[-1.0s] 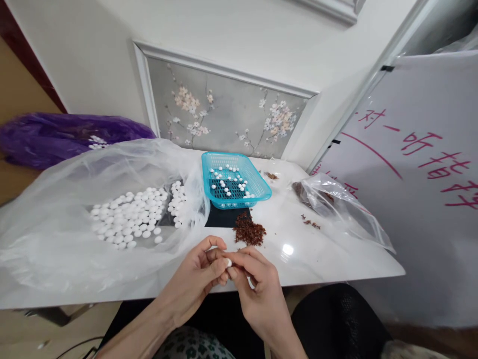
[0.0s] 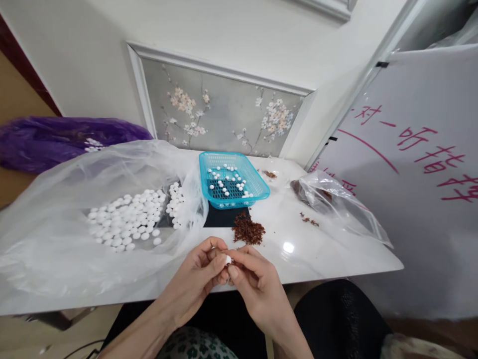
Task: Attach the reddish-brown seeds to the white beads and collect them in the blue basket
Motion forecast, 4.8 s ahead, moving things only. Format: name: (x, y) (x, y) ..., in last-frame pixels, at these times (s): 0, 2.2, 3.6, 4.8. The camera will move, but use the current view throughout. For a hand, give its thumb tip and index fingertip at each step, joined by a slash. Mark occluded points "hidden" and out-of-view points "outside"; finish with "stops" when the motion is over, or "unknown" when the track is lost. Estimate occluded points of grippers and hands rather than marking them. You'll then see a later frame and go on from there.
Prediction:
left hand: (228, 252)/(226, 254) (103, 244)/(122, 233) (213, 249)/(216, 255) (215, 252)/(215, 255)
right hand: (231, 266)/(217, 262) (244, 249)/(241, 253) (224, 257)/(219, 266) (227, 256)/(222, 269)

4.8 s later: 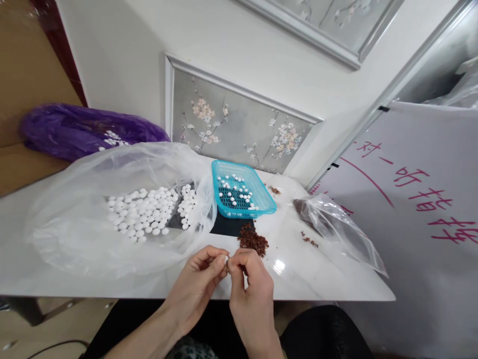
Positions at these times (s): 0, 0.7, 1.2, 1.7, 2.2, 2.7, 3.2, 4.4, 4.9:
white bead: (227, 259) (231, 265) (232, 267) (231, 263) (246, 239) hidden hidden hidden hidden
left hand: (226, 257)/(226, 260) (230, 262)/(225, 249) (231, 262)/(226, 250) (231, 257)/(234, 262) (247, 235)/(249, 229) (187, 218)/(195, 219) (179, 228)/(188, 234) (230, 256)/(233, 252) (233, 256)/(232, 260)
right hand: (237, 262)/(231, 274) (233, 270)/(221, 263) (235, 268)/(220, 264) (263, 257)/(255, 249) (272, 255)/(263, 247) (255, 256)/(248, 256) (253, 256)/(250, 260) (242, 262)/(236, 264) (242, 261)/(238, 269)

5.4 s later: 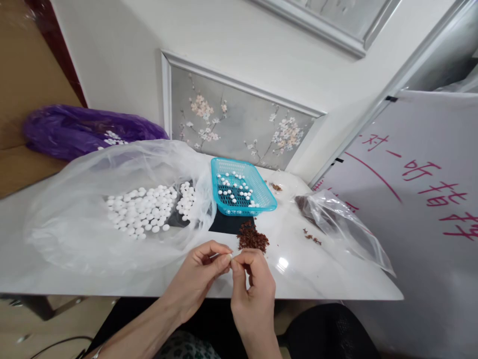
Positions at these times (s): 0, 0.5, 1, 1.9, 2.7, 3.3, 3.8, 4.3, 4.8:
white bead: (230, 261) (229, 255) (233, 261) (252, 222) hidden hidden hidden hidden hidden
left hand: (231, 257)/(229, 258) (229, 252)/(230, 251) (233, 259)/(228, 248) (216, 240)/(221, 237) unknown
right hand: (240, 262)/(235, 272) (236, 263)/(230, 249) (235, 266)/(223, 253) (253, 224)/(248, 222) (271, 237)/(261, 233) (263, 228)/(252, 228) (262, 239)/(254, 240) (239, 260)/(239, 260) (238, 260)/(235, 268)

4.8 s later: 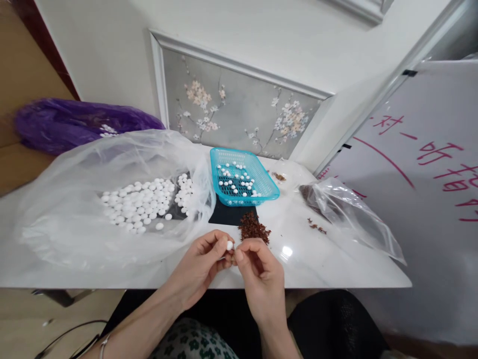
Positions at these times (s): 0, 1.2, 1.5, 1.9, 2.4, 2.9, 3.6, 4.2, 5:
white bead: (229, 245) (230, 247) (232, 251) (234, 253) (234, 253) (237, 255) (246, 237) hidden hidden
white bead: (159, 226) (159, 226) (159, 226) (159, 226) (159, 226) (159, 226) (159, 226) (193, 237) (233, 249)
left hand: (228, 238)/(230, 251) (231, 242)/(233, 246) (234, 247)/(231, 239) (235, 251)/(232, 242) (236, 252)/(234, 244) (238, 252)/(237, 247) (229, 246)/(232, 246) (164, 226)/(173, 226) (236, 245)/(238, 246)
right hand: (239, 252)/(236, 259) (238, 253)/(234, 248) (237, 258)/(225, 243) (238, 258)/(225, 246) (238, 259)/(226, 248) (241, 259)/(230, 251) (249, 240)/(244, 237) (275, 225)/(268, 224) (267, 231)/(262, 229)

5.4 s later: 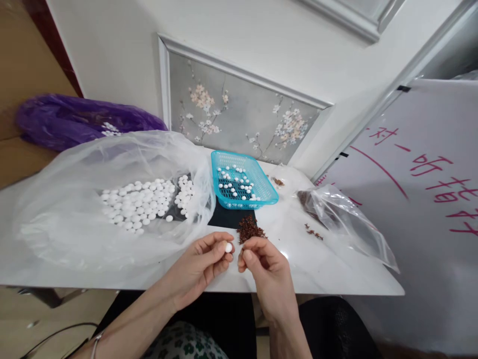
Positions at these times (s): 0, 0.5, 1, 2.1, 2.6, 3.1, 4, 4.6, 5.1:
white bead: (228, 247) (230, 250) (227, 251) (232, 256) (236, 263) (235, 261) (233, 258) hidden hidden
reddish-brown seed: (243, 251) (234, 254) (231, 255) hidden hidden (236, 263) (235, 259) hidden hidden
left hand: (229, 245)/(232, 243) (230, 246)/(232, 253) (228, 246)/(229, 253) (233, 252)/(229, 245) (238, 260)/(233, 247) (236, 255)/(233, 249) (236, 252)/(234, 250) (170, 216)/(178, 218) (176, 211)/(181, 212)
right hand: (246, 249)/(244, 250) (239, 251)/(238, 260) (235, 253)/(233, 261) (234, 262)/(223, 249) (237, 269)/(224, 257) (237, 269)/(227, 251) (235, 263)/(223, 255) (271, 204)/(264, 204) (270, 236)/(266, 239)

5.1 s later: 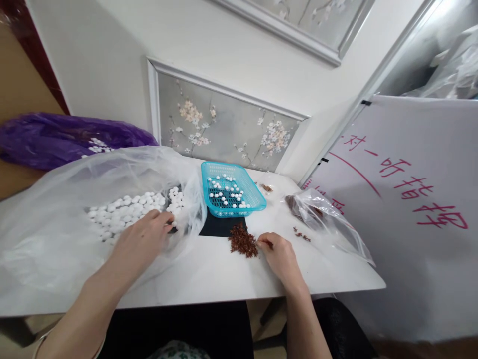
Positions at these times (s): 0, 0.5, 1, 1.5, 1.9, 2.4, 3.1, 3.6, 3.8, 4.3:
reddish-brown seed: hidden (246, 252) (228, 263) (226, 264) (226, 266) (224, 265) hidden hidden hidden hidden
left hand: (168, 225)/(173, 225) (223, 255)/(227, 254) (220, 254)/(223, 258) (222, 258)/(223, 260) (223, 258)/(223, 261) (222, 257)/(222, 260) (222, 258)/(222, 261) (224, 258)/(220, 248) (227, 262)/(220, 249) (228, 263)/(221, 251)
right hand: (262, 242)/(258, 246) (251, 253)/(248, 247) (231, 267)/(228, 266) (230, 263)/(229, 271) (231, 262)/(228, 270) (228, 260)/(227, 271) (228, 260)/(227, 266) (229, 268)/(216, 258) (228, 268)/(213, 260) (229, 266)/(214, 262)

